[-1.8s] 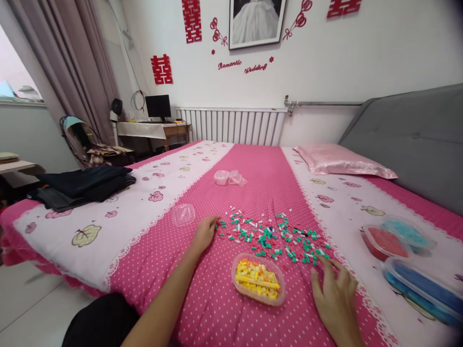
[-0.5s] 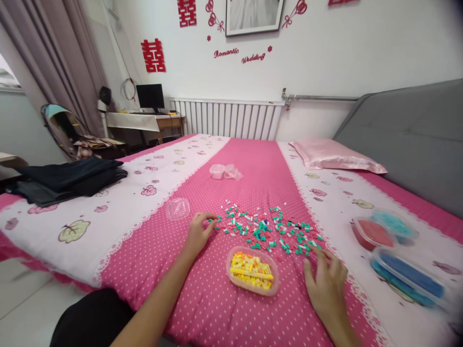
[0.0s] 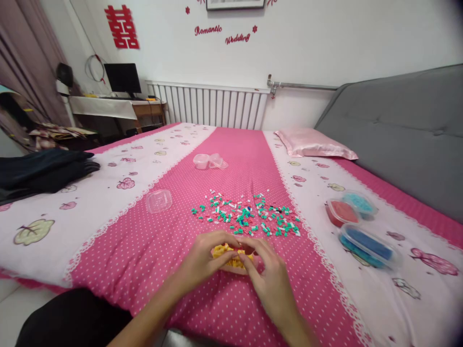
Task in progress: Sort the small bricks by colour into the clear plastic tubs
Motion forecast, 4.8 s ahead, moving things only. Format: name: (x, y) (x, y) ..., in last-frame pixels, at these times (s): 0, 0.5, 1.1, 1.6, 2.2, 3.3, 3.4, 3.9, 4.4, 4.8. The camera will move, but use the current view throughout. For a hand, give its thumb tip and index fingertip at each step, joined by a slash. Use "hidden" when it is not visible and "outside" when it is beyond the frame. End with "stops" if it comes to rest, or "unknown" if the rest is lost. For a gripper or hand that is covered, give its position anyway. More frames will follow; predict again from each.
small white brick: (241, 252) (238, 244) (239, 243) (231, 240) hidden hidden hidden hidden hidden hidden
left hand: (237, 252)/(241, 248) (233, 252)/(235, 244) (236, 254)/(238, 250) (226, 245)/(226, 245) (208, 220)/(211, 220) (216, 229)/(217, 233) (211, 221)/(214, 223) (214, 222)/(215, 223) (220, 245)/(221, 247) (219, 244)/(221, 249)
right hand: (244, 253)/(236, 243) (240, 247)/(238, 251) (238, 250)/(237, 252) (240, 248)/(230, 246) (272, 240)/(267, 234) (270, 239)/(264, 233) stops

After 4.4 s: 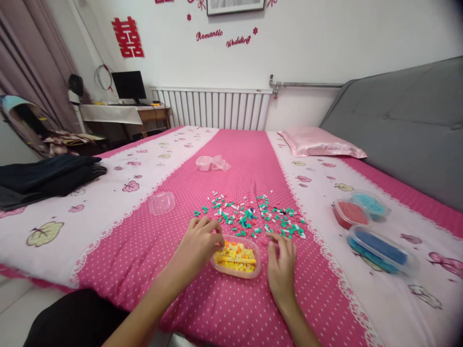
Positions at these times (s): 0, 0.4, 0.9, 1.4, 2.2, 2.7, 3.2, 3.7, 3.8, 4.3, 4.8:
left hand: (221, 247)/(223, 250) (221, 246)/(223, 252) (225, 222)/(227, 222) (232, 224)/(234, 222) (228, 220)/(230, 221) (225, 221)/(227, 217) (229, 247)/(237, 247) (219, 236)/(223, 234) (217, 233)/(222, 223) (208, 232)/(209, 222) (209, 232)/(211, 225)
right hand: (272, 242)/(266, 236) (272, 241)/(266, 236) (271, 241)/(264, 237) (270, 242)/(263, 236) (260, 246)/(256, 235) (258, 244)/(253, 242) (260, 243)/(252, 239) (269, 241)/(261, 235) (270, 237)/(263, 233) (254, 254)/(247, 258) (252, 252)/(249, 262)

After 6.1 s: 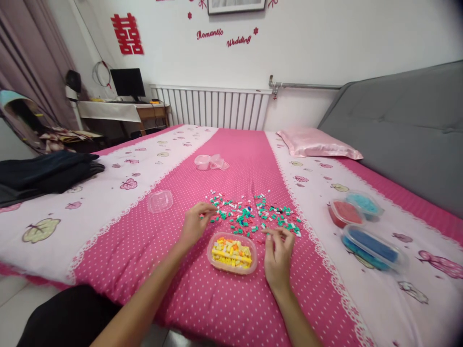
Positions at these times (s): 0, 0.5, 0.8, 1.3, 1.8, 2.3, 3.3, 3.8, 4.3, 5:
long white brick: hidden hidden hidden hidden hidden (217, 230) (232, 244) (242, 243) (243, 249) (243, 249)
left hand: (214, 210)/(219, 210) (220, 251)/(225, 254) (218, 252)/(222, 251) (216, 209)/(221, 206) (218, 209)/(220, 208) (215, 231)/(216, 231) (226, 241)/(226, 242) (208, 227)/(213, 228) (224, 211)/(226, 215) (221, 242)/(222, 238)
right hand: (271, 235)/(262, 230) (271, 235)/(264, 230) (271, 235)/(264, 230) (270, 235)/(263, 230) (270, 235)/(262, 230) (262, 234)/(255, 228) (238, 247)/(236, 246) (247, 242)/(245, 243) (259, 238)/(253, 234) (264, 238)/(255, 233)

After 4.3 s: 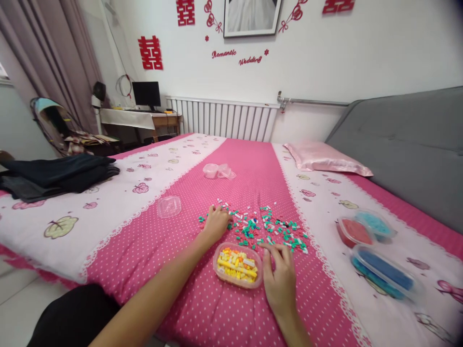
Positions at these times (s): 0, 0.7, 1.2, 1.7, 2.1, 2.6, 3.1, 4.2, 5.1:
left hand: (231, 221)/(232, 225) (228, 252)/(230, 249) (229, 222)/(232, 225) (243, 216)/(242, 208) (227, 231)/(229, 232) (239, 258)/(239, 254) (237, 257)/(237, 256) (238, 258)/(235, 256) (231, 254)/(231, 254)
right hand: (266, 251)/(260, 247) (271, 252)/(262, 246) (270, 252)/(261, 247) (269, 251)/(261, 246) (267, 247)/(260, 240) (245, 255)/(244, 257) (243, 257)/(241, 259) (245, 256)/(241, 257) (260, 249)/(254, 243)

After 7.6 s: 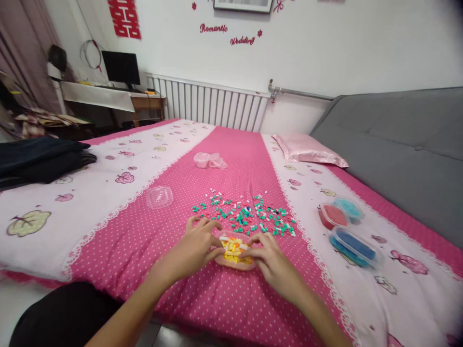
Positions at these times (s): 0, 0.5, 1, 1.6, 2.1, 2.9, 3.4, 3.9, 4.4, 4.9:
left hand: (224, 251)/(222, 256) (228, 252)/(231, 254) (230, 259)/(239, 253) (229, 260)/(234, 249) (217, 231)/(219, 230) (203, 219)/(203, 212) (205, 221)/(206, 211) (205, 222)/(206, 213) (205, 223)/(206, 216) (206, 223)/(208, 217)
right hand: (255, 255)/(238, 259) (253, 254)/(238, 258) (252, 219)/(245, 218) (231, 215)/(231, 214) (233, 225)/(234, 225) (250, 207)/(241, 205) (241, 202)/(239, 204) (241, 204)/(242, 205) (242, 207)/(241, 210) (248, 247)/(248, 248)

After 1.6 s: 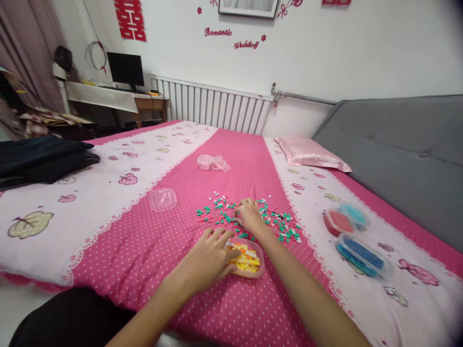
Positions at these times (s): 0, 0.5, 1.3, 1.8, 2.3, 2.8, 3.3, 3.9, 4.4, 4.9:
left hand: (235, 266)/(240, 255) (223, 236)/(224, 235) (208, 223)/(207, 215) (209, 225)/(210, 214) (209, 226)/(211, 216) (210, 227)/(210, 219) (211, 227)/(212, 221) (211, 227)/(212, 221) (210, 228)/(209, 215) (211, 228)/(211, 216)
right hand: (235, 219)/(235, 218) (238, 230)/(239, 229) (255, 211)/(246, 209) (245, 205)/(242, 208) (245, 208)/(246, 208) (246, 211)/(245, 214) (254, 253)/(254, 254) (261, 251)/(251, 256) (251, 217)/(250, 218) (244, 221)/(244, 221)

